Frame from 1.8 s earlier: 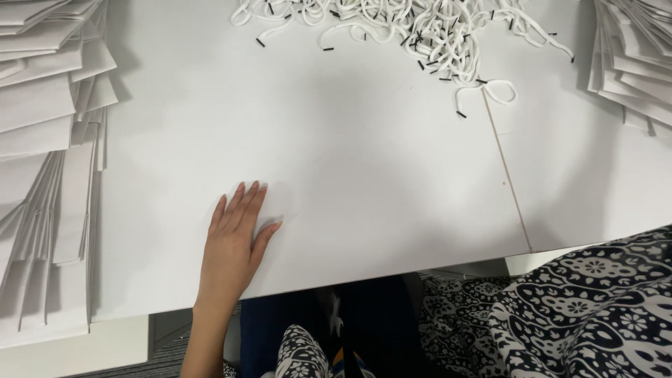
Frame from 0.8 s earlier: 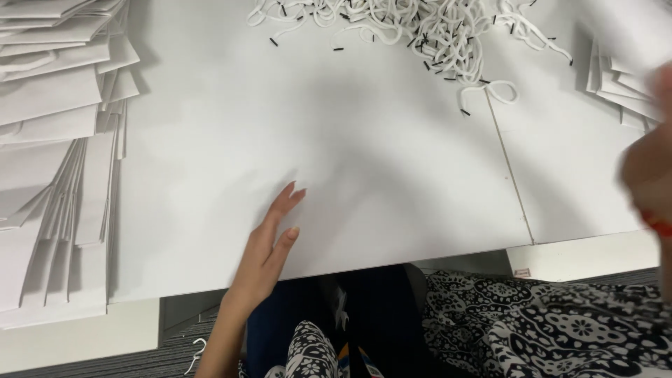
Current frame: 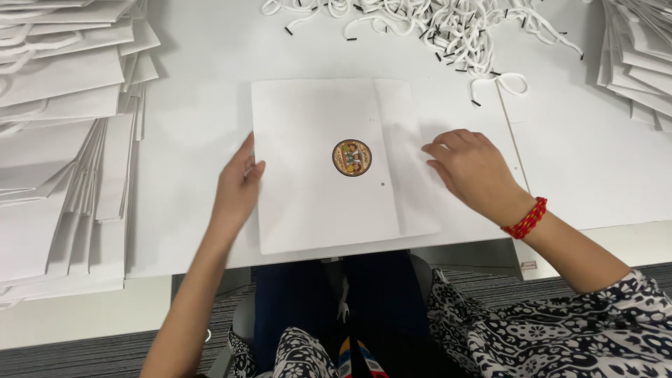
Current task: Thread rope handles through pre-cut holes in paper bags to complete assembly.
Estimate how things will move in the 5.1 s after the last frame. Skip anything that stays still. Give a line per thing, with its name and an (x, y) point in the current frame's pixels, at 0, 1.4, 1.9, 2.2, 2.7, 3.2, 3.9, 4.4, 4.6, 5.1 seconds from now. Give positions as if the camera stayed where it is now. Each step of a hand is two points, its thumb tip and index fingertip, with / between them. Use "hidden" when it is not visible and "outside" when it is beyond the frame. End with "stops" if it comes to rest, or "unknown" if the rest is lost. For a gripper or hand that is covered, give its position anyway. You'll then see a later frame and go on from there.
white paper bag with round logo: (341, 165) (333, 138) (332, 139) (333, 140) (338, 148) stops
white rope handle with black tips: (506, 82) (521, 86) (608, 63) (565, 84) (424, 167) (411, 161) stops
left hand: (262, 164)/(254, 133) (334, 188)/(322, 154) (324, 184)/(323, 161) (322, 187)/(325, 160) (325, 192)/(330, 170) stops
right hand: (430, 163)/(426, 148) (553, 84)/(545, 89) (626, 77)/(615, 71) (597, 98)/(588, 95) (434, 114)/(429, 107) (351, 152)/(347, 149) (345, 173)/(342, 172) (340, 174)/(335, 166) stops

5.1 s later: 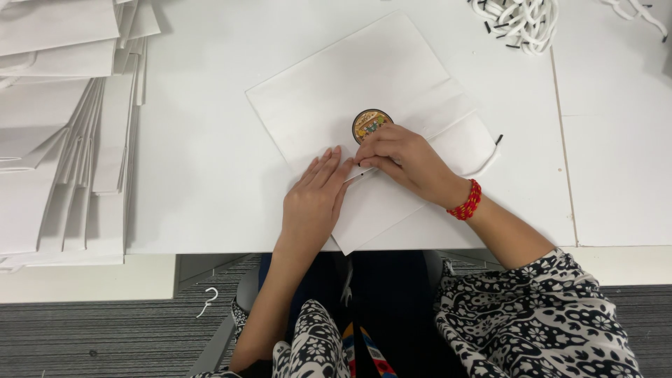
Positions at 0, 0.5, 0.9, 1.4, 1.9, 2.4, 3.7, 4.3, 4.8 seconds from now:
white rope handle with black tips: (452, 170) (450, 172) (451, 172) (451, 175) (450, 178) (452, 180) (405, 109) (415, 105) (411, 94)
left hand: (349, 178)/(348, 156) (339, 176)/(342, 157) (340, 175)/(347, 152) (334, 176)/(347, 160) (332, 176)/(348, 161) (331, 175)/(347, 162) (361, 177)/(359, 121) (392, 155)/(406, 137) (396, 154)/(402, 137)
right hand: (364, 164)/(360, 159) (363, 180)/(354, 164) (362, 175)/(361, 163) (367, 177)/(358, 174) (367, 179)/(362, 175) (365, 177)/(364, 174) (465, 71)/(459, 66) (464, 85)/(458, 78) (443, 86)/(445, 71)

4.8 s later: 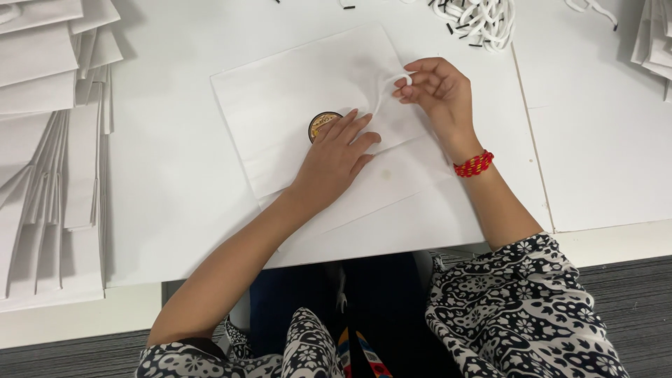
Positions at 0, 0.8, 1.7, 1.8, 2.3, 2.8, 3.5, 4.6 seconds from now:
white rope handle with black tips: (379, 97) (368, 97) (377, 97) (378, 98) (375, 103) (374, 103) (368, 104) (365, 105)
left hand: (371, 157)/(374, 140) (362, 151)/(372, 141) (381, 136)/(373, 128) (376, 130)/(367, 128) (376, 146)/(369, 140) (376, 143)/(367, 137) (366, 172)/(364, 139) (360, 157)/(361, 140)
right hand: (409, 87)/(409, 72) (395, 98)/(391, 99) (389, 130)/(384, 123) (387, 134)/(381, 127) (385, 136)/(381, 131) (386, 138)/(384, 134) (377, 140)/(380, 136) (383, 132)/(376, 131)

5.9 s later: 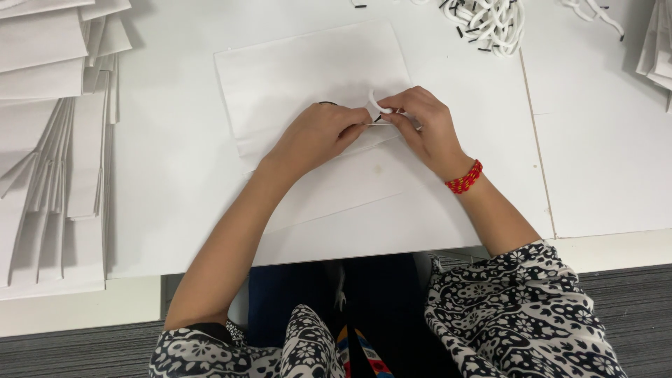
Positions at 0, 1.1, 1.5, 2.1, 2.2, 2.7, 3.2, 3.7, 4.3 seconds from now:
white rope handle with black tips: (372, 97) (374, 92) (373, 84) stops
right hand: (385, 117)/(381, 106) (399, 112)/(395, 101) (393, 111)/(390, 109) (381, 121)/(378, 118) (381, 121)/(378, 118) (382, 123)/(378, 114) (375, 123)/(377, 118) (380, 123)/(379, 123) (372, 126)/(378, 126)

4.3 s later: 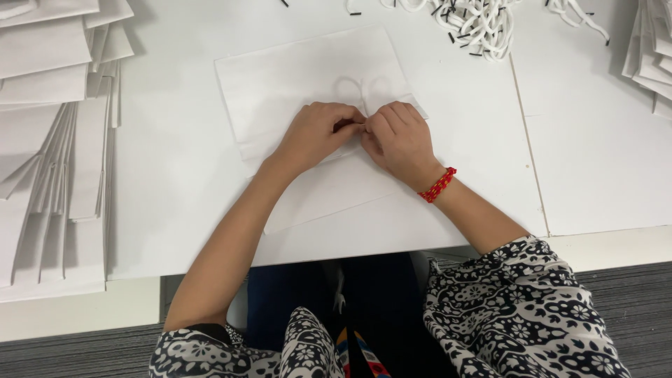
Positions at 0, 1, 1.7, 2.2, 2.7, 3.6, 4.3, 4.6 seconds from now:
white rope handle with black tips: (363, 88) (370, 84) (372, 88) (375, 89) (404, 107) (385, 132) (386, 113) (386, 113)
white rope handle with black tips: hidden hidden hidden hidden hidden (509, 51) (554, 80) (478, 69)
left hand: (356, 128)/(361, 127) (360, 124)/(364, 120) (362, 130)/(363, 131) (370, 147)/(369, 136) (365, 151)/(369, 133) (367, 142)/(365, 136) (358, 169)/(365, 94) (345, 129)/(345, 100)
right hand: (367, 130)/(373, 129) (374, 127)/(380, 121) (371, 134)/(370, 118) (392, 133)/(367, 108) (432, 79)/(426, 67) (522, 46)/(521, 43) (562, 35)/(580, 9) (457, 52)/(468, 27)

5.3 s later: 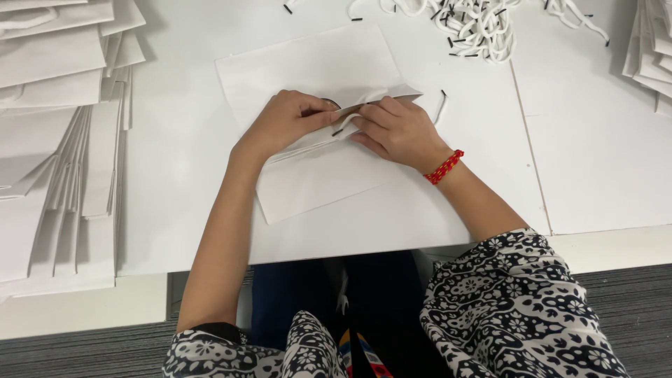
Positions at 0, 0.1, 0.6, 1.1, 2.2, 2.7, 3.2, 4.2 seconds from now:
white paper bag with round logo: (329, 126) (329, 125) (333, 136) (350, 152) (360, 152) (358, 148) (364, 154) (364, 155)
white rope handle with black tips: (399, 121) (399, 119) (395, 117) (407, 108) (402, 96) (441, 100) (460, 49) (487, 98)
left hand: (335, 117)/(337, 118) (336, 118)/(336, 121) (339, 124)/(334, 134) (312, 145)/(320, 122) (333, 106)/(327, 70) (318, 108)/(315, 78) (307, 95)/(321, 96) (312, 134)/(334, 121)
right hand: (354, 138)/(356, 121) (356, 139)/(356, 121) (366, 129)/(359, 122) (375, 113)/(393, 111) (344, 84)/(344, 80) (399, 63)/(400, 57) (464, 40)/(463, 38) (507, 53)/(511, 29)

